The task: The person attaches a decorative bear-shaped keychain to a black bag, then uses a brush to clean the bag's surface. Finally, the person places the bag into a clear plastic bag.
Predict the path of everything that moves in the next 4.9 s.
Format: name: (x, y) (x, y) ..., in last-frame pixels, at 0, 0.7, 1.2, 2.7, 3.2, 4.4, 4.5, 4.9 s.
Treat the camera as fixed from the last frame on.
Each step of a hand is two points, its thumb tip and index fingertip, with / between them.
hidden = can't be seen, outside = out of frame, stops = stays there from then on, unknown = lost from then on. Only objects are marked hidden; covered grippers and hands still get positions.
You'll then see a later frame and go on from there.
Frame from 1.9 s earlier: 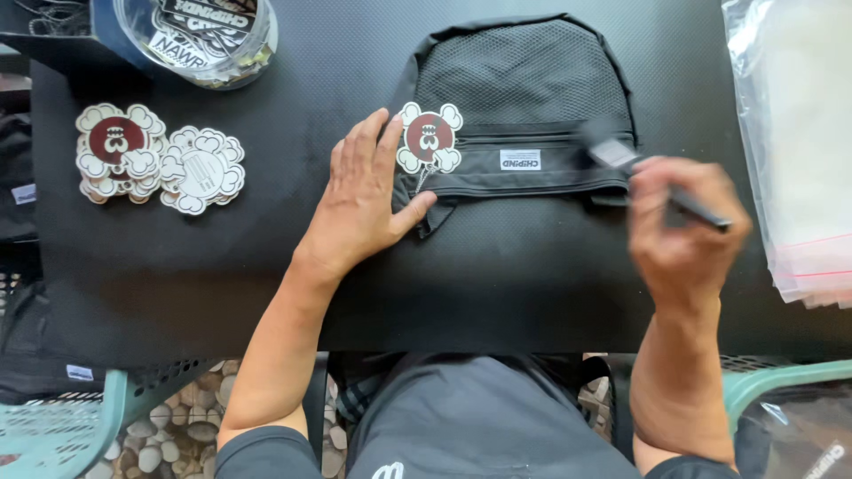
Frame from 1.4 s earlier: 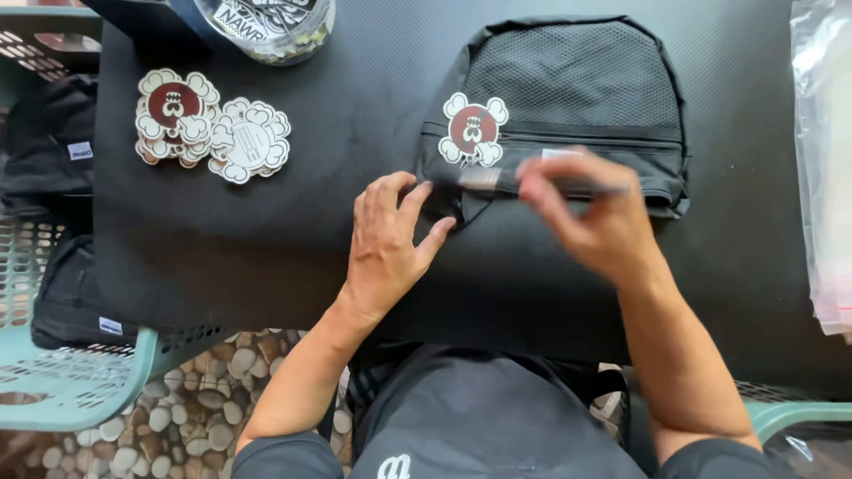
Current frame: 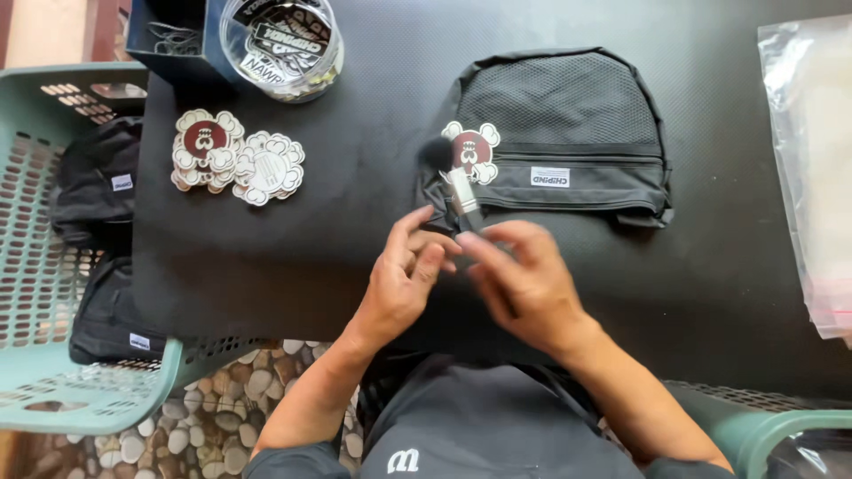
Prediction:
black fabric bag with bear tag: (552, 140) (552, 140) (544, 144) (550, 172) (544, 175) stops
black makeup brush: (467, 210) (350, 182) (333, 189) (329, 187) (341, 182) (615, 82) (637, 69) (576, 90)
left hand: (436, 248)/(432, 210) (357, 182)/(341, 160) (349, 174)/(317, 146) (424, 203)/(398, 175) (357, 227)/(334, 189) (470, 120)/(453, 126) (485, 108)/(465, 112) (505, 80)/(489, 89)
right hand: (480, 265)/(465, 241) (477, 220)/(449, 170) (480, 205)/(457, 172) (622, 110)/(631, 120) (538, 184)/(545, 138) (606, 80)/(597, 73) (631, 64)/(625, 48) (549, 127)/(549, 101)

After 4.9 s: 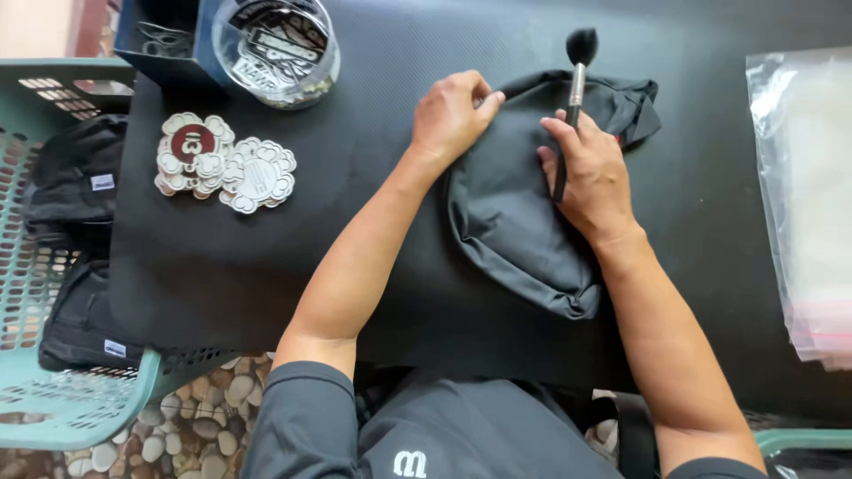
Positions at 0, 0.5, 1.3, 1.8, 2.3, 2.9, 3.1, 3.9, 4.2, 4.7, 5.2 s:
black makeup brush: (572, 113) (613, 105) (648, 121) (588, 118) (552, 178) (623, 194) (612, 209) (576, 206) (576, 204) (556, 215) (570, 150)
left hand: (501, 98)/(484, 105) (493, 90)/(480, 110) (518, 121)/(502, 107) (492, 122)/(511, 112) (468, 201)/(439, 188) (480, 270)/(500, 247) (481, 256)/(482, 268) (488, 263)/(485, 269) (469, 224)/(446, 225) (456, 194)/(440, 210) (453, 195)/(434, 215)
right hand: (544, 148)/(545, 122) (610, 119)/(620, 86) (646, 124)/(653, 115) (590, 113)/(584, 112) (554, 165)/(541, 170) (622, 174)/(615, 185) (607, 191)/(606, 209) (571, 193)/(561, 197) (571, 188)/(568, 198) (554, 213)/(544, 207) (567, 158)/(567, 137)

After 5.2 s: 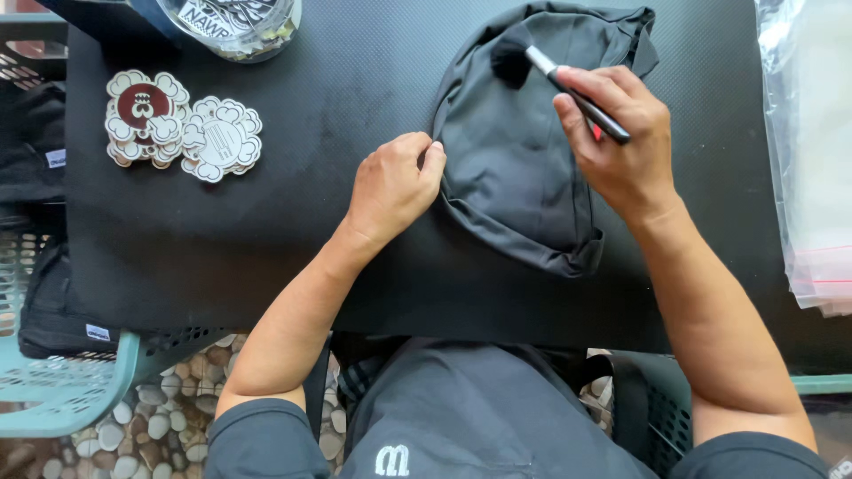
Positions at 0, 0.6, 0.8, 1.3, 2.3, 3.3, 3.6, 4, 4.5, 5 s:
black makeup brush: (562, 85) (568, 122) (596, 112) (632, 65) (587, 205) (717, 157) (733, 153) (702, 126) (820, 100) (678, 76)
left hand: (435, 149)/(416, 173) (454, 146)/(419, 171) (455, 151)/(418, 158) (450, 148)/(427, 148) (462, 230)/(430, 181) (596, 114)/(552, 114) (602, 107)/(581, 116) (594, 94)/(567, 106) (616, 141)/(616, 133) (607, 237)/(644, 167)
right hand: (559, 98)/(558, 72) (568, 128)/(553, 118) (594, 119)/(584, 114) (621, 78)/(626, 45) (556, 212)/(566, 218) (719, 155)/(713, 147) (740, 144)/(735, 130) (704, 132)/(695, 120) outside/(823, 90) (670, 78)/(672, 59)

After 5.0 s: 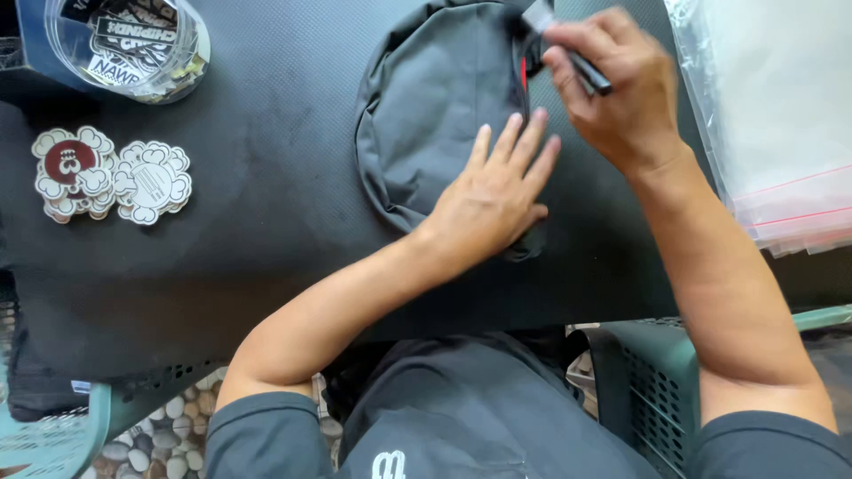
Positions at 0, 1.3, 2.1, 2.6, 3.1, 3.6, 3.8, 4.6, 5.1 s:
black fabric bag with bear tag: (450, 128) (424, 144) (424, 144) (440, 140) (562, 174) (460, 171) (476, 167) (488, 201) (488, 215)
black makeup brush: (562, 47) (338, 247) (224, 164) (237, 158) stops
left hand: (541, 214)/(557, 140) (329, 236)/(325, 206) (214, 171)/(221, 149) (371, 216)/(354, 178) (425, 250)/(441, 215) (380, 176)/(390, 159) (391, 168)/(399, 152) (466, 145)/(495, 107) (455, 183)/(490, 160)
right hand: (551, 51)/(548, 31) (323, 272)/(311, 249) (478, 132)/(525, 100) (486, 114)/(504, 113) (548, 118)/(596, 120) (448, 128)/(477, 131) (532, 115)/(572, 76) (557, 167)/(566, 124) (738, 182)/(772, 142)

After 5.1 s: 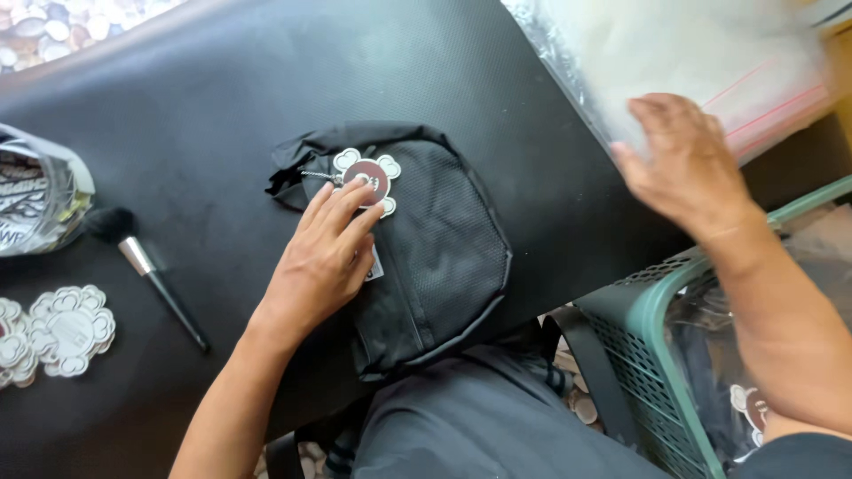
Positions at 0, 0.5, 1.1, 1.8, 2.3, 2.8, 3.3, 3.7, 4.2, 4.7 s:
black fabric bag with bear tag: (413, 246) (413, 246) (413, 246) (413, 246) (413, 246) (413, 246) (414, 241) (499, 196) (512, 201) (521, 198)
clear plastic bag: hidden hidden (621, 76) (413, 87) (404, 76) (353, 103) (307, 108) (302, 117) (290, 127) (284, 127)
left hand: (361, 236)/(383, 206) (381, 251)/(388, 229) (374, 239)/(375, 218) (342, 172)/(304, 154) (401, 142)/(379, 101) (257, 63)/(263, 62) (171, 88)/(178, 86) (178, 110)/(186, 119) (362, 218)/(332, 174) (324, 172)/(316, 177)
right hand: (616, 148)/(631, 104) (636, 171)/(646, 139) (606, 55)/(610, 54) (336, 196)/(325, 177) (348, 212)/(317, 191) (337, 226)/(323, 199) (444, 183)/(457, 131) (560, 158)/(573, 146) (557, 155)/(561, 141) (582, 168)/(592, 138)

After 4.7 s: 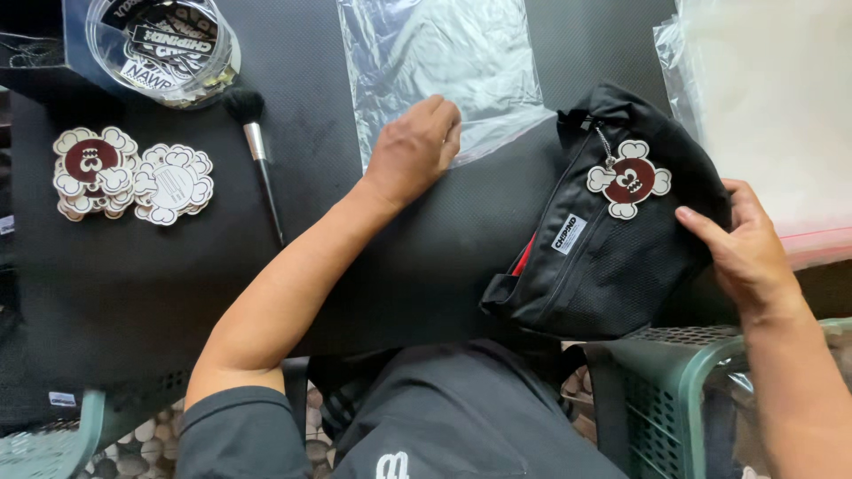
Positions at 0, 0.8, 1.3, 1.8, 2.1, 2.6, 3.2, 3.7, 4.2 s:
black fabric bag with bear tag: (612, 220) (583, 233) (528, 230) (501, 236) (501, 240) (497, 224) (500, 199) (493, 146) (480, 126)
clear plastic bag: (442, 73) (468, 59) (479, 64) (486, 71) (488, 75) (488, 79) (489, 83) (485, 82) (471, 78)
left hand: (456, 128)/(447, 129) (515, 107)/(504, 109) (523, 130)/(512, 142) (515, 158)/(504, 164) (508, 160)/(510, 167) (504, 167)/(507, 165) (438, 184)/(430, 157) (427, 184)/(423, 180) (428, 185)/(424, 182)
right hand: (683, 212)/(702, 188) (642, 213)/(658, 183) (589, 191)/(596, 177) (569, 186)/(581, 162) (587, 226)/(611, 202) (514, 326)/(514, 273) (539, 300)/(528, 286) (548, 224)/(541, 209) (544, 208)/(587, 121)

